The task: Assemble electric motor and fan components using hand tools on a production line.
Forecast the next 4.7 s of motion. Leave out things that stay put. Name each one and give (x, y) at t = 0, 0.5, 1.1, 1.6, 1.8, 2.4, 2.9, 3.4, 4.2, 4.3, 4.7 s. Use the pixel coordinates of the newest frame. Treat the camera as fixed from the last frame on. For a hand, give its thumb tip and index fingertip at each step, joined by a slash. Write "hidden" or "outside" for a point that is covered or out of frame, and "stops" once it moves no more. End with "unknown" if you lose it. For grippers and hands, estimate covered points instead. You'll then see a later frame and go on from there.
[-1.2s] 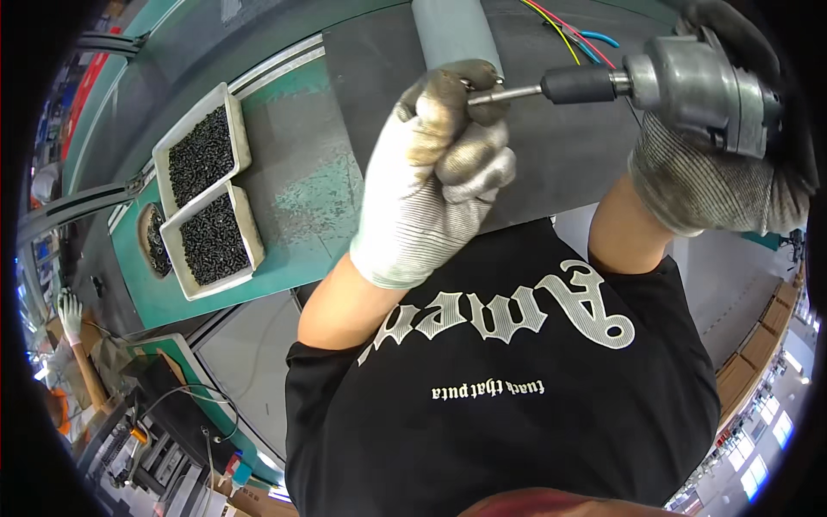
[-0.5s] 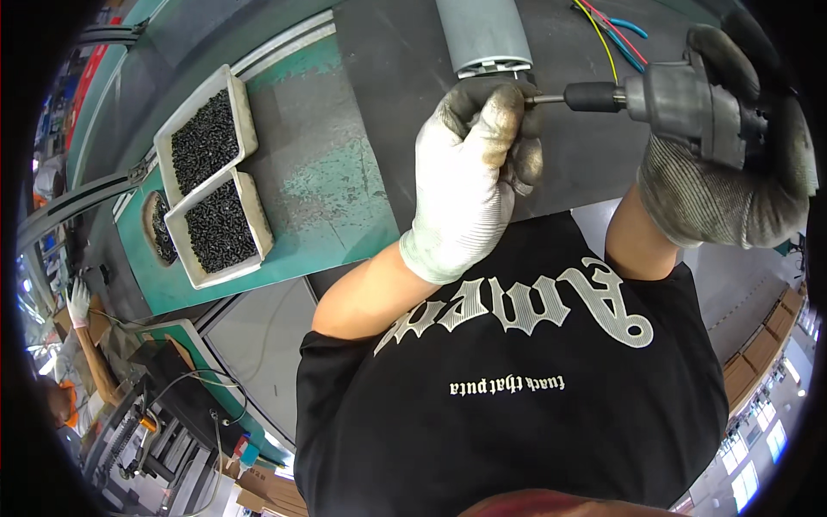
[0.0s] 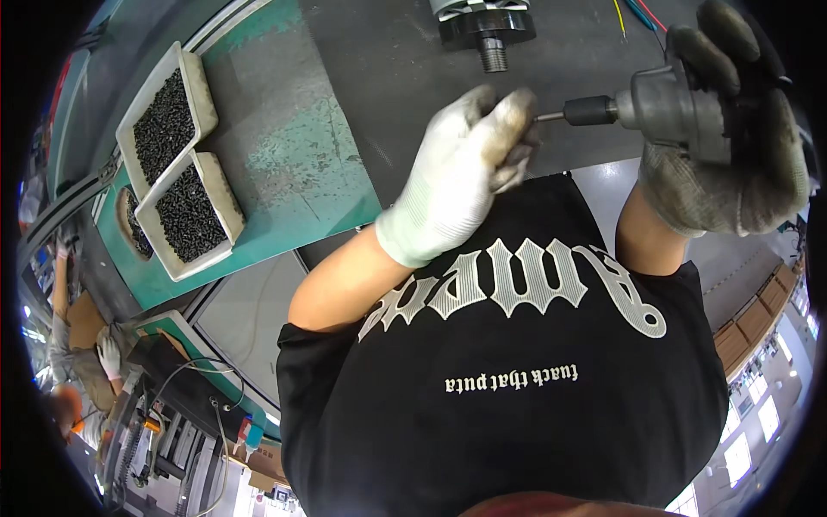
gray and black power screwdriver: (691, 110) (708, 73) (654, 24) (638, 11) (643, 9) (682, 64) (678, 59) (702, 75) (777, 130) (747, 110) (683, 28)
small black screw: (550, 65) (564, 82) hidden hidden hidden hidden hidden hidden hidden hidden hidden
small black screw: hidden hidden hidden hidden hidden hidden hidden hidden (538, 92) (539, 102) (514, 54)
left hand: (519, 90)/(524, 134) (471, 53)/(500, 65) (472, 64)/(494, 64) (475, 55)/(506, 58) (479, 54)/(507, 59) (178, 206)/(165, 214) (183, 195)/(173, 196) (199, 171)/(201, 140) (510, 81)/(541, 61) (507, 96)/(532, 91) (476, 67)/(508, 82)

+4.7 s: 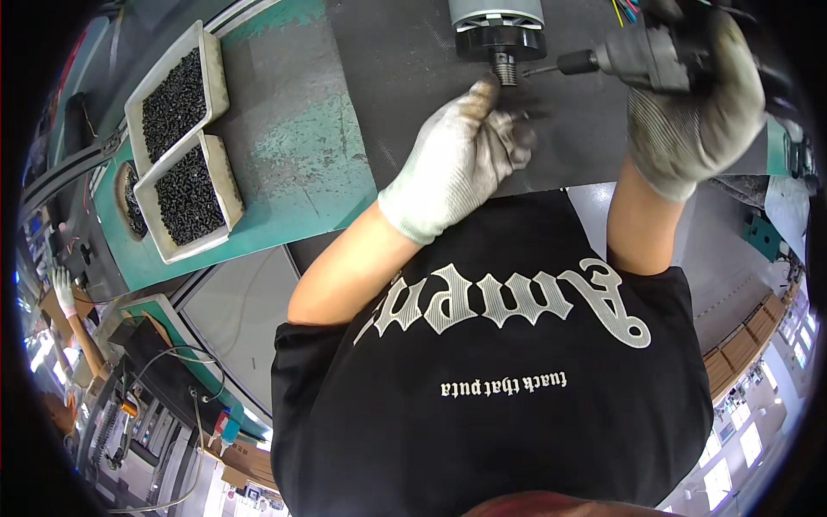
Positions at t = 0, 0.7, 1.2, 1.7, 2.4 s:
gray and black power screwdriver: (678, 61) (628, 39) (721, 45) hidden hidden
blue-handled cutting pliers: (628, 8) (628, 8) (628, 8) (628, 8) (733, 70)
left hand: (486, 83)/(515, 99) (509, 70)/(523, 80) (479, 82)/(508, 88) (280, 180)/(328, 153) (129, 199)/(128, 203)

